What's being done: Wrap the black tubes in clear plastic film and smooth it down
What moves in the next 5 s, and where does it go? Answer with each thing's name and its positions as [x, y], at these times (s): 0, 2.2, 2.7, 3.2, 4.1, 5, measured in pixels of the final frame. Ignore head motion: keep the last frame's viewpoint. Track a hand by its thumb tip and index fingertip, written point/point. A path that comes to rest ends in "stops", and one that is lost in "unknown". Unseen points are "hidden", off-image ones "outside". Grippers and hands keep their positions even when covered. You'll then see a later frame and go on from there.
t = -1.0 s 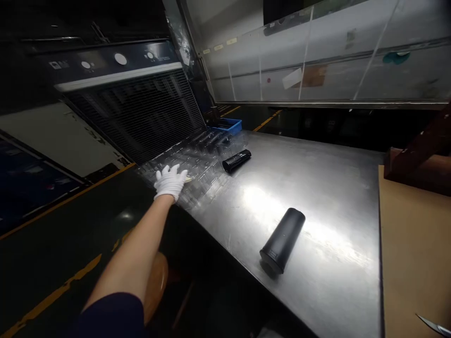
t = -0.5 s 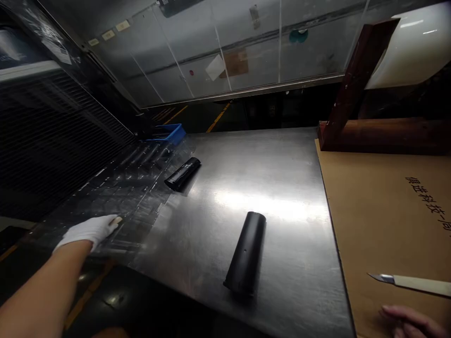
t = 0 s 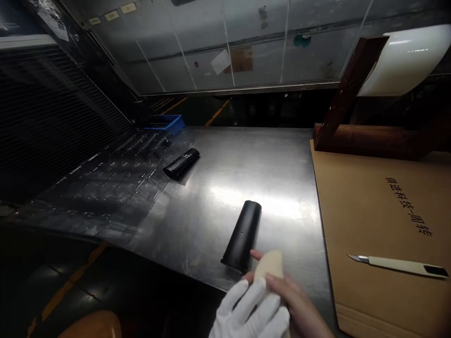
black plastic tube: [242, 236] hidden hidden [300, 311] [360, 327] [357, 327]
beige smoothing pad: [269, 269] [279, 258] [284, 261] [355, 281] [388, 283] [378, 265]
right hand: [271, 270]/[254, 252] [286, 274]/[276, 257] [287, 271]/[279, 254] [353, 287]/[345, 263] [392, 288]/[371, 269] [388, 290]/[366, 267]

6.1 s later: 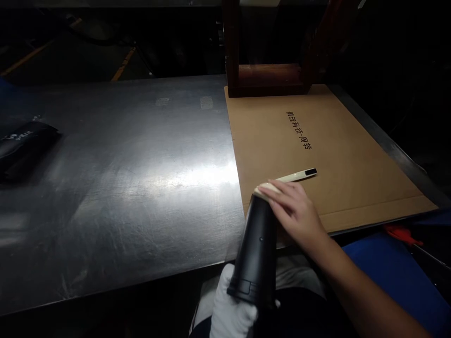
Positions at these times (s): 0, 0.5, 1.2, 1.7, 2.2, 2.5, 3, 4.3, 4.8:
black plastic tube: [256, 251] [257, 247] [258, 251] [258, 246] [256, 248] [259, 248] [270, 254] [261, 246] [258, 247]
beige smoothing pad: [268, 192] [312, 220] [273, 213] [270, 189] [269, 276] [277, 245] [288, 279] [277, 203] [275, 208]
left hand: [258, 313]/[250, 285] [252, 297]/[252, 282] [247, 276]/[255, 271] [263, 303]/[253, 279] [268, 293]/[255, 277] [266, 304]/[248, 290] [291, 322]/[270, 301] [255, 257]/[262, 252] [296, 206]/[286, 203]
right hand: [278, 209]/[262, 197] [311, 231]/[303, 214] [277, 212]/[265, 197] [280, 210]/[267, 195] [285, 254]/[262, 238] [290, 256]/[265, 243] [300, 268]/[274, 261] [281, 212]/[267, 199] [279, 211]/[267, 197]

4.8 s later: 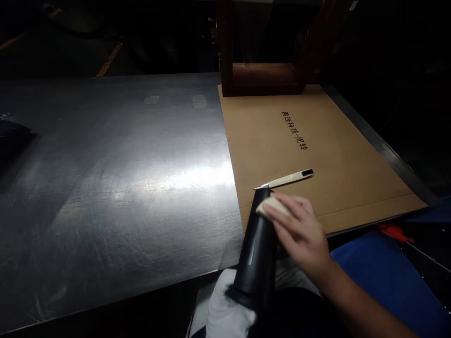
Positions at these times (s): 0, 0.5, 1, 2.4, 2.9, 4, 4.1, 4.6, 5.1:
black plastic tube: [256, 251] [257, 246] [261, 248] [269, 253] [268, 253] [275, 258] [275, 258] [276, 259] [276, 264]
beige smoothing pad: [273, 209] [275, 187] [284, 227] [291, 216] [290, 206] [288, 193] [286, 188] [284, 198] [282, 209]
left hand: [295, 206]/[284, 203] [272, 254]/[268, 243] [272, 301]/[258, 287] [282, 308]/[269, 302] [280, 305]/[269, 300] [285, 312]/[280, 333] [283, 312]/outside [286, 314]/outside [290, 314]/outside
right hand: [277, 212]/[264, 198] [282, 209]/[270, 196] [290, 227]/[281, 210] [294, 220]/[277, 211] [296, 219]/[280, 211] [294, 210]/[278, 202] [294, 207]/[276, 199] [292, 210]/[272, 206] [290, 212]/[269, 209]

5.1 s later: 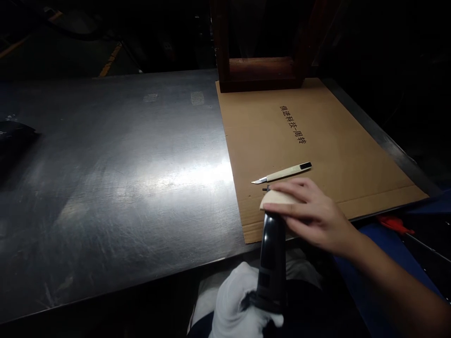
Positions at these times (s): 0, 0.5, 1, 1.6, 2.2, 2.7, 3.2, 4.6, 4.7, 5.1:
black plastic tube: [272, 253] [271, 254] [264, 242] [258, 239] [265, 249] [268, 246] [253, 237] [249, 235] [250, 233] [246, 234]
beige smoothing pad: [278, 201] [276, 197] [298, 175] [276, 177] [275, 191] [285, 170] [284, 160] [292, 188] [294, 187] [273, 194]
cream-handled craft knife: [283, 174] [283, 174] [285, 175] [295, 174] [295, 174] [286, 175] [297, 162] stops
left hand: [283, 299]/[280, 329] [285, 298]/[280, 328] [274, 295]/[263, 290] [260, 290]/[250, 280] [274, 297]/[265, 299] [276, 299]/[266, 309] [249, 275]/[243, 268] [246, 272]/[240, 266] [245, 271]/[239, 263] [242, 265]/[236, 254]
right hand: [286, 204]/[264, 201] [284, 199]/[264, 194] [300, 183]/[290, 174] [280, 189]/[267, 178] [283, 195]/[265, 188] [287, 179]/[276, 170] [287, 172]/[277, 159] [295, 190]/[289, 176] [299, 193]/[293, 179] [276, 195]/[261, 184]

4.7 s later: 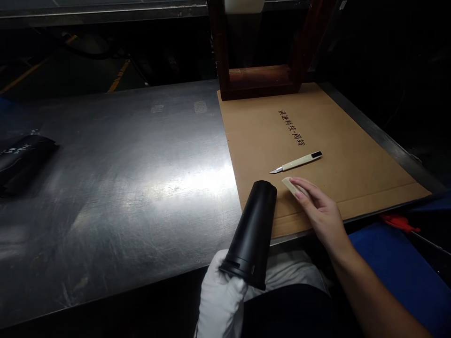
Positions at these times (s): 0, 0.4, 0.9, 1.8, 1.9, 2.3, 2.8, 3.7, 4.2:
black plastic tube: [252, 234] [248, 234] [256, 237] [192, 254] [159, 270] [100, 330] [167, 326] [165, 305] [98, 286]
beige smoothing pad: [293, 189] [273, 195] [272, 202] [236, 187] [203, 186] [162, 219] [171, 337] [172, 283] [239, 238]
left hand: [247, 269]/[243, 263] [245, 263]/[239, 254] [253, 276]/[249, 268] [177, 316]/[185, 305] outside/[155, 323] outside outside outside [107, 314]/[73, 310]
right hand: [299, 194]/[292, 181] [276, 197]/[262, 186] [285, 224]/[266, 209] [239, 190]/[230, 179] [207, 192]/[196, 180] [159, 224]/[138, 207] [210, 327]/outside [204, 312]/[147, 321] [239, 244]/[232, 227]

